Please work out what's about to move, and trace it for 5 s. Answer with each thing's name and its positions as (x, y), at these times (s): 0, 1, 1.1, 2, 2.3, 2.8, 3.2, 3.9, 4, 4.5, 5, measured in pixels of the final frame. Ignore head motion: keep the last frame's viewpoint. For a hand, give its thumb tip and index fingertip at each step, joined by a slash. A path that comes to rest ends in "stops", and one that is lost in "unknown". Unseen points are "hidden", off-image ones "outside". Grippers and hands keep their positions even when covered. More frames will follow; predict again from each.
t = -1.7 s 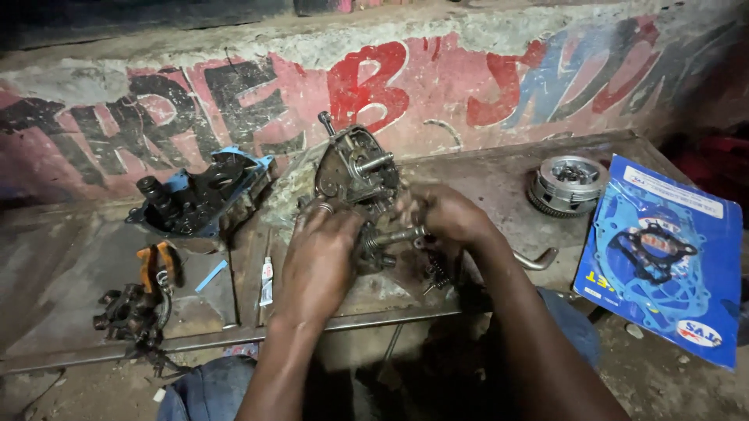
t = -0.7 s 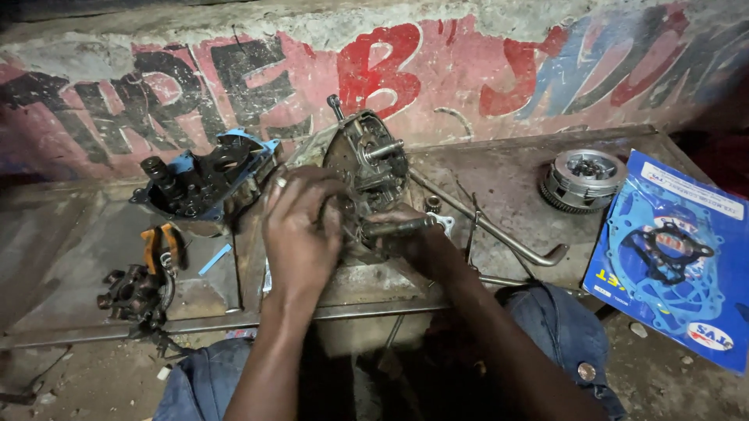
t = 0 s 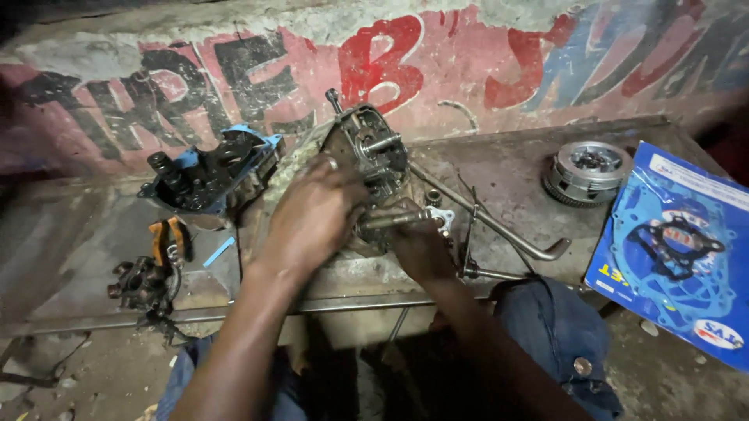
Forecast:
open metal engine crankcase with shafts: (356, 181) (357, 185) (353, 184) (359, 182) (360, 185) (359, 185) (357, 184) (350, 181) (343, 179) (322, 181) (310, 176)
left hand: (364, 207)/(365, 204) (358, 209)/(352, 198) (359, 211)/(353, 196) (350, 214)/(348, 206) (349, 209)/(347, 207) (353, 209)/(351, 206) (353, 208)/(347, 214) (355, 211)/(344, 204) (343, 206)/(331, 199) (323, 209)/(320, 200) (321, 194)/(321, 193)
right hand: (387, 230)/(390, 224) (384, 235)/(382, 228) (384, 237)/(386, 231) (386, 236)/(391, 236) (386, 240)/(390, 247) (380, 246)/(386, 245) (373, 250)/(381, 246) (377, 232)/(377, 226) (371, 234)/(373, 228) (344, 230)/(343, 218) (346, 230)/(355, 218)

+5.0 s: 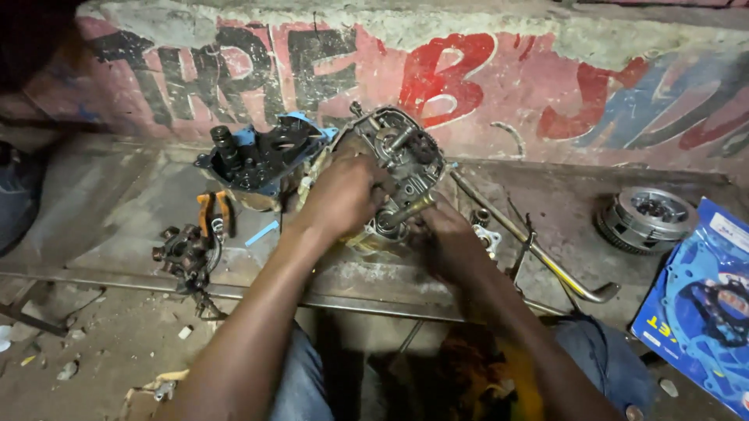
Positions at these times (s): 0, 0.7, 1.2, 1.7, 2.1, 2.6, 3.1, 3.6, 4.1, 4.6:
open metal engine crankcase with shafts: (377, 179) (380, 181) (381, 184) (379, 185) (378, 184) (370, 184) (361, 183) (352, 186) (357, 187) (372, 184)
left hand: (384, 198)/(383, 198) (371, 215)/(372, 213) (377, 218)/(374, 217) (378, 210)/(374, 207) (374, 237)/(378, 224) (441, 292)/(409, 253) (393, 280)/(388, 256) (366, 263)/(357, 262) (356, 239)/(360, 234) (371, 205)/(374, 210)
right hand: (404, 238)/(413, 228) (402, 245)/(408, 230) (401, 235)/(415, 239) (404, 234)/(418, 227) (400, 230)/(410, 226) (405, 225)/(397, 224) (404, 227)/(400, 220) (392, 239)/(395, 233) (418, 190)/(393, 192) (392, 238)/(392, 215)

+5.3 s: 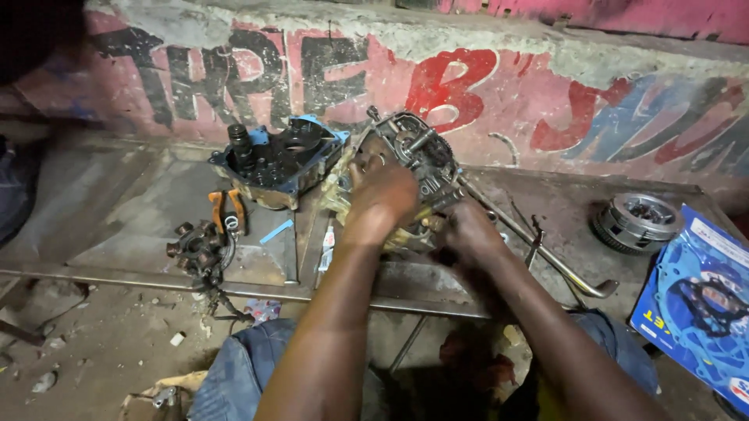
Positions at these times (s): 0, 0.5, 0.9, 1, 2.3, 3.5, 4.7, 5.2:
left hand: (405, 199)/(402, 198) (404, 186)/(400, 180) (404, 180)/(397, 182) (405, 181)/(398, 184) (407, 197)/(401, 189) (398, 197)/(396, 199) (395, 193)/(393, 199) (395, 191)/(396, 200)
right hand: (435, 228)/(435, 216) (425, 222)/(431, 207) (422, 227)/(433, 213) (423, 227)/(436, 217) (419, 224)/(423, 215) (420, 241)/(436, 230) (432, 219)/(433, 222) (434, 227)/(436, 226)

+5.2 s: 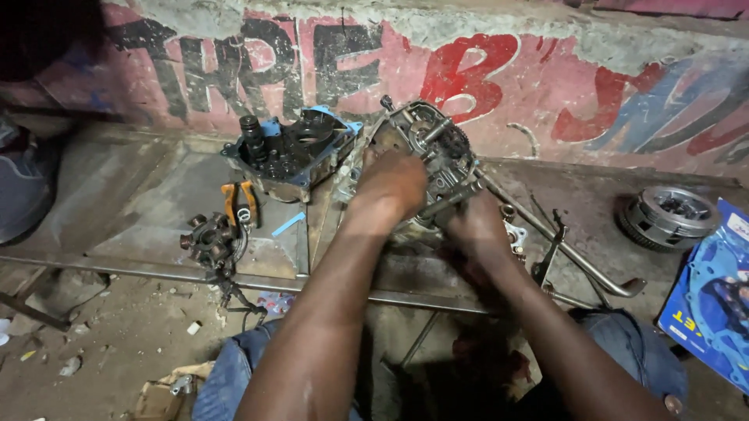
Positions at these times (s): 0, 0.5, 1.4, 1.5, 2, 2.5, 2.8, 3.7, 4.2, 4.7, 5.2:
left hand: (409, 186)/(410, 195) (415, 185)/(412, 194) (409, 185)/(410, 190) (411, 184)/(411, 188) (417, 186)/(415, 189) (418, 184)/(418, 192) (428, 189)/(428, 197) (414, 187)/(417, 192) (412, 197)/(412, 201) (417, 199)/(417, 202) (517, 158)/(483, 207)
right hand: (449, 224)/(451, 222) (436, 220)/(446, 222) (435, 216)/(450, 217) (432, 213)/(447, 219) (427, 212)/(448, 223) (432, 212)/(445, 213) (442, 220)/(457, 224) (439, 221)/(448, 217) (437, 222)/(447, 220) (435, 221)/(452, 222) (450, 224)/(449, 214)

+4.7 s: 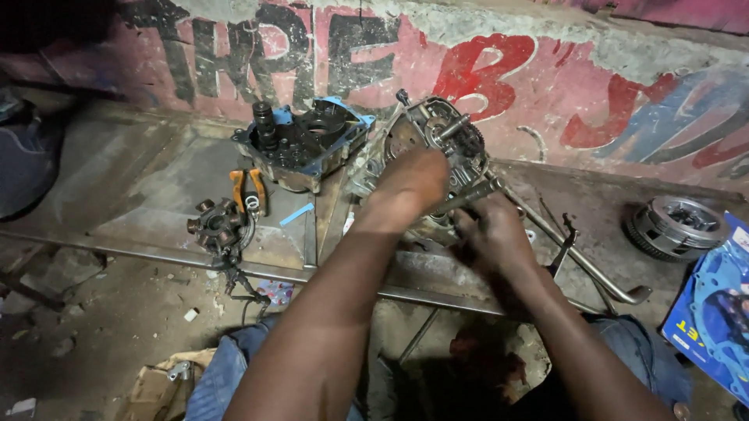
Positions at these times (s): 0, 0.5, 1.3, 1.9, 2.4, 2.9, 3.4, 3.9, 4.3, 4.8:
left hand: (435, 193)/(433, 196) (547, 154)/(507, 203) (519, 186)/(511, 181) (521, 166)/(508, 185) (436, 108)/(435, 127) (438, 174)/(433, 172) (425, 190)/(424, 173) (429, 198)/(423, 187) (438, 196)/(431, 189) (436, 179)/(432, 176)
right hand: (449, 217)/(466, 219) (462, 221)/(462, 211) (449, 218)/(460, 207) (447, 225)/(457, 206) (451, 234)/(460, 231) (453, 226)/(459, 218) (460, 213)/(462, 207) (445, 212)/(458, 207) (446, 213)/(456, 205) (451, 207)/(457, 205)

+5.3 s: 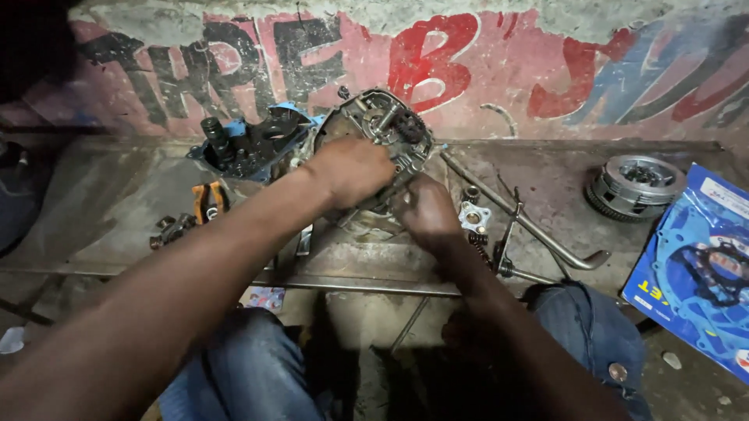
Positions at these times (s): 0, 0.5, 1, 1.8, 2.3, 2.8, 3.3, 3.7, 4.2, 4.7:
open metal engine crankcase with shafts: (369, 159) (363, 158) (359, 160) (356, 163) (355, 166) (360, 159) (362, 158) (354, 159) (351, 162) (359, 159)
long thin metal rod tool: (534, 227) (534, 227) (534, 227) (534, 227) (534, 227) (534, 227) (531, 215) (536, 105) (425, 282) (448, 250)
left hand: (372, 178)/(368, 187) (365, 236)/(366, 219) (414, 236)/(395, 246) (425, 232)/(398, 208) (386, 229)/(380, 219) (425, 212)/(400, 195) (425, 226)/(400, 208) (428, 231)/(410, 239) (347, 184)/(354, 176) (363, 172)/(365, 178)
right hand: (396, 202)/(403, 202) (385, 202)/(391, 197) (392, 206)/(396, 201) (413, 182)/(401, 162) (353, 194)/(350, 177) (539, 168)/(541, 171) (521, 195)/(536, 199) (551, 78)/(555, 75) (395, 247)/(397, 246) (410, 219)/(406, 231)

